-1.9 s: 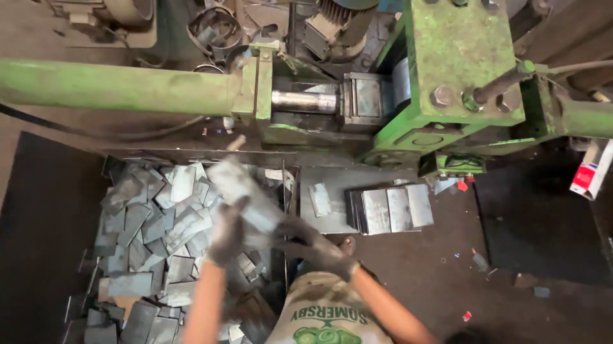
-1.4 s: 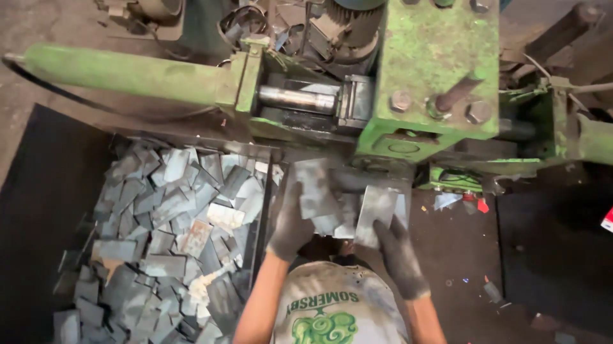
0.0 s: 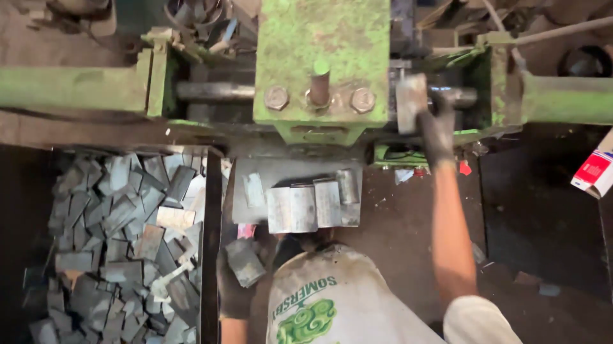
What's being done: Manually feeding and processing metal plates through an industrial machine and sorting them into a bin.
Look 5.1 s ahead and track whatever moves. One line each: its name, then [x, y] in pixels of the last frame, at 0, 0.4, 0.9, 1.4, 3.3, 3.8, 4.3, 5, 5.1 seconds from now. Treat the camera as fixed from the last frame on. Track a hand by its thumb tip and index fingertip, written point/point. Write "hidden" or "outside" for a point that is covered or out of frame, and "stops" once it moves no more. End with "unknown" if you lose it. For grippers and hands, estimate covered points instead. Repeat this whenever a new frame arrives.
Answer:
rust-stained metal plate: [411, 102] [334, 204] [325, 201] stops
blue-grey metal plate: hidden hidden hidden hidden [336, 196] [317, 199] [298, 202] stops
dark grey metal plate: [245, 262] [289, 233] [420, 102] [432, 81] stops
rust-streaked shiny metal plate: [245, 262] [286, 235] [295, 217] [239, 280] [230, 243] [312, 214] [390, 76] [381, 82] [381, 82]
pale blue mottled metal plate: [245, 262] [285, 234] [295, 217] [238, 280] [224, 241] [307, 212] [328, 158] [357, 80] [357, 80]
left hand: [222, 250]/[245, 239] [275, 224]/[278, 212] [288, 207]/[293, 191] [225, 255]/[241, 246] [207, 231]/[226, 223] [286, 210]/[296, 201] [245, 207]/[255, 201] [224, 203]/[233, 196] [225, 200]/[232, 195]
right hand: [411, 122]/[414, 110] [344, 207]/[351, 197] [407, 111]/[418, 100] [410, 98]/[412, 87] [338, 194]/[349, 184] [312, 226]/[317, 211] [379, 101]/[385, 83] [348, 122]/[357, 103] [349, 147]/[357, 133]

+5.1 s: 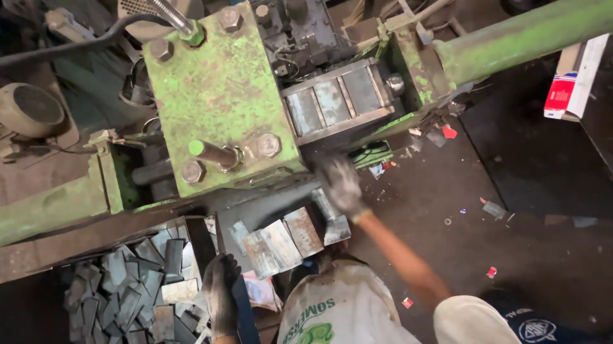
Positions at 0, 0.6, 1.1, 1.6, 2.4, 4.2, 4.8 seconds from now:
light blue-grey metal plate: hidden hidden hidden hidden [142, 261] [194, 212] [227, 260]
grey metal plate: hidden hidden hidden hidden hidden [194, 212] [227, 260]
left hand: [216, 263]/[223, 255] [254, 236]/[235, 223] [286, 221]/[276, 215] [213, 290]/[214, 279] [155, 256]/[144, 250] [198, 227]/[198, 208] [212, 246]/[224, 246]
right hand: [320, 173]/[324, 158] [346, 192]/[342, 184] [310, 200]/[309, 192] [290, 223]/[298, 208] [213, 277]/[215, 265] [190, 230]/[190, 214] [242, 140]/[242, 119]

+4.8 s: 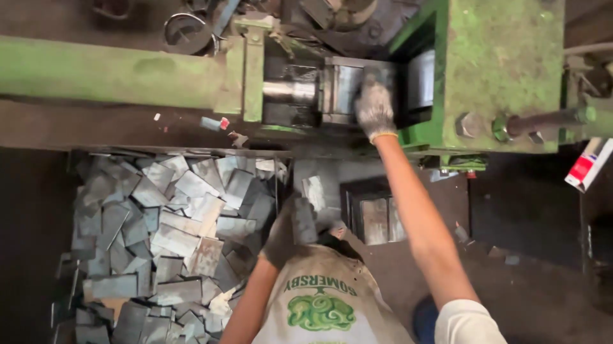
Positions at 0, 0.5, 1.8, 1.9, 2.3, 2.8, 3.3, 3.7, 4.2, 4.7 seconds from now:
rust-streaked shiny metal plate: [376, 78] [376, 78] [376, 78] [361, 65] [398, 96] [394, 180] [358, 184] [324, 206] [324, 180] [324, 180]
light blue-grey metal plate: [304, 221] [305, 220] [287, 181] [288, 201] [298, 181] [299, 84] [294, 205] [289, 241] [312, 132] [347, 83]
grey metal plate: [304, 221] [302, 220] [285, 182] [286, 201] [295, 182] [297, 84] [291, 206] [288, 242] [312, 132] [300, 113]
left hand: [289, 201]/[303, 205] [292, 200]/[305, 197] [287, 189]/[291, 183] [283, 206]/[290, 204] [289, 189]/[292, 175] [294, 74]/[307, 71] [285, 192]/[297, 190] [281, 228]/[289, 221] [306, 116]/[299, 102] [296, 97]/[293, 81]
right hand: [355, 101]/[368, 79] [338, 103]/[352, 81] [327, 98]/[340, 76] [338, 93]/[345, 70] [379, 122]/[374, 97] [396, 193]/[393, 176] [366, 193]/[353, 175] [334, 215]/[334, 200] [319, 225]/[317, 212] [318, 132]/[325, 108]

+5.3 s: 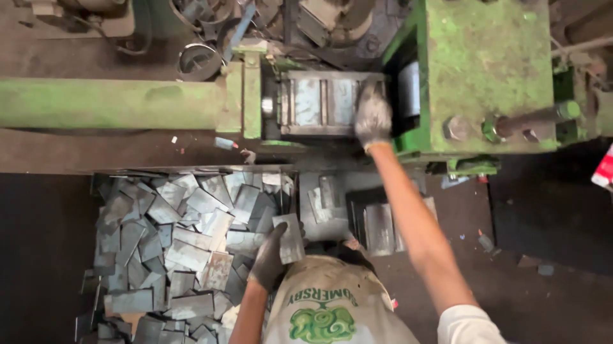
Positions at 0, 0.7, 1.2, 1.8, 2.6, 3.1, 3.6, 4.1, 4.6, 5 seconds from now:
dark grey metal plate: [371, 97] [412, 213] [402, 216] stops
grey metal plate: [289, 238] [312, 181] [350, 94] [356, 92] [359, 86] [350, 87] [346, 90] [361, 104] stops
left hand: [287, 236]/[291, 223] [298, 190]/[301, 172] [352, 92]/[350, 82] [332, 125]/[322, 101] [286, 223]/[280, 209] [276, 234]/[271, 220] [289, 225]/[287, 214] [289, 233]/[284, 223] [314, 262]/[311, 252] [321, 287]/[315, 278]
right hand: [360, 102]/[374, 82] [414, 215]/[424, 199] [432, 226]/[437, 212] [439, 215]/[437, 205] [349, 99]/[357, 78] [350, 97]/[364, 80] [341, 107]/[340, 91] [341, 150]/[346, 134] [453, 197]/[454, 192] [462, 179]/[461, 171]

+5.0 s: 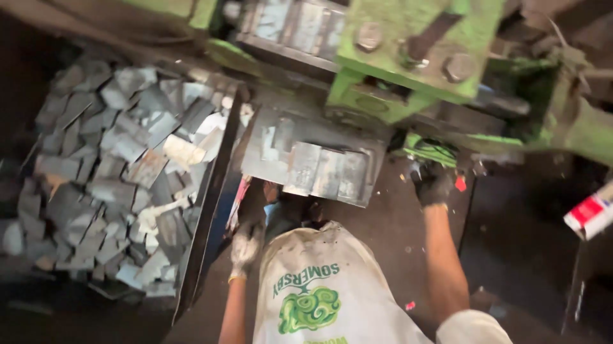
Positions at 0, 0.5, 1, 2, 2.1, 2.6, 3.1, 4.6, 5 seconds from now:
grey metal plate: [334, 32] [334, 32] hidden hidden hidden hidden hidden [336, 171] [335, 169]
silvery metal plate: hidden hidden hidden [97, 200] [114, 193] [199, 175] [287, 164] [238, 198] [352, 166]
smooth grey metal plate: hidden hidden hidden hidden hidden [114, 169] [289, 165] [231, 202] [326, 161]
smooth bluish metal plate: hidden hidden hidden hidden hidden [121, 169] [290, 165] [230, 202] [325, 161]
left hand: [258, 227]/[257, 219] [272, 193]/[271, 181] [151, 223]/[152, 217] [155, 200]/[152, 185] [143, 195]/[137, 177] [88, 154]/[131, 142] [279, 143]/[302, 153] [215, 183]/[234, 184] [329, 155]/[333, 136]
right hand: [434, 164]/[435, 156] [358, 150]/[363, 144] [278, 157]/[292, 137] [161, 202]/[166, 187] [173, 195]/[180, 182] [244, 183]/[250, 167] [307, 169]/[308, 153] [347, 175]/[352, 166] [353, 185]/[354, 172]

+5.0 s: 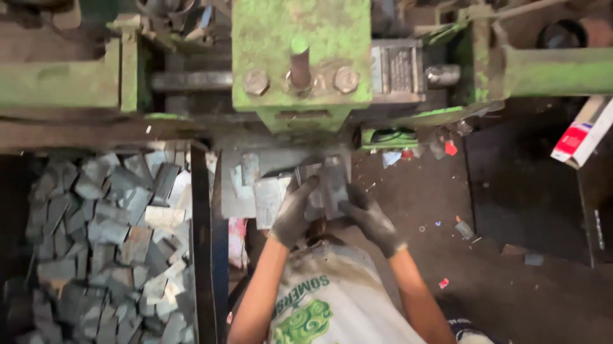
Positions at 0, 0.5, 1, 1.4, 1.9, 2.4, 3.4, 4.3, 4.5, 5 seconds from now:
pale blue mottled metal plate: hidden hidden hidden hidden hidden [385, 79] [280, 198] [267, 205] stops
light blue-grey metal plate: [376, 71] [376, 71] [416, 101] [329, 189] [322, 191] stops
silvery metal plate: [333, 189] [415, 72] [421, 71] [427, 69] stops
smooth grey metal plate: [310, 189] [239, 256] [224, 267] [275, 212] [414, 103] [398, 62] stops
smooth bluish metal plate: [310, 189] [239, 257] [225, 269] [274, 216] [268, 201] [228, 262] [234, 242] [356, 65] [352, 69] [350, 77]
left hand: [311, 183]/[311, 162] [225, 247]/[236, 234] [203, 260]/[219, 249] [268, 205]/[271, 187] [268, 195]/[262, 173] [218, 251]/[219, 237] [223, 231]/[236, 223] [206, 248]/[215, 244] [211, 251]/[217, 247] [222, 243]/[223, 235]
right hand: [346, 201]/[346, 187] [410, 82]/[423, 70] [422, 98]/[421, 87] [326, 203]/[328, 191] [407, 122]/[414, 114] [370, 90]/[374, 68] [282, 194]/[278, 171] [356, 94]/[358, 73] [357, 98]/[353, 75] [360, 109]/[376, 92]

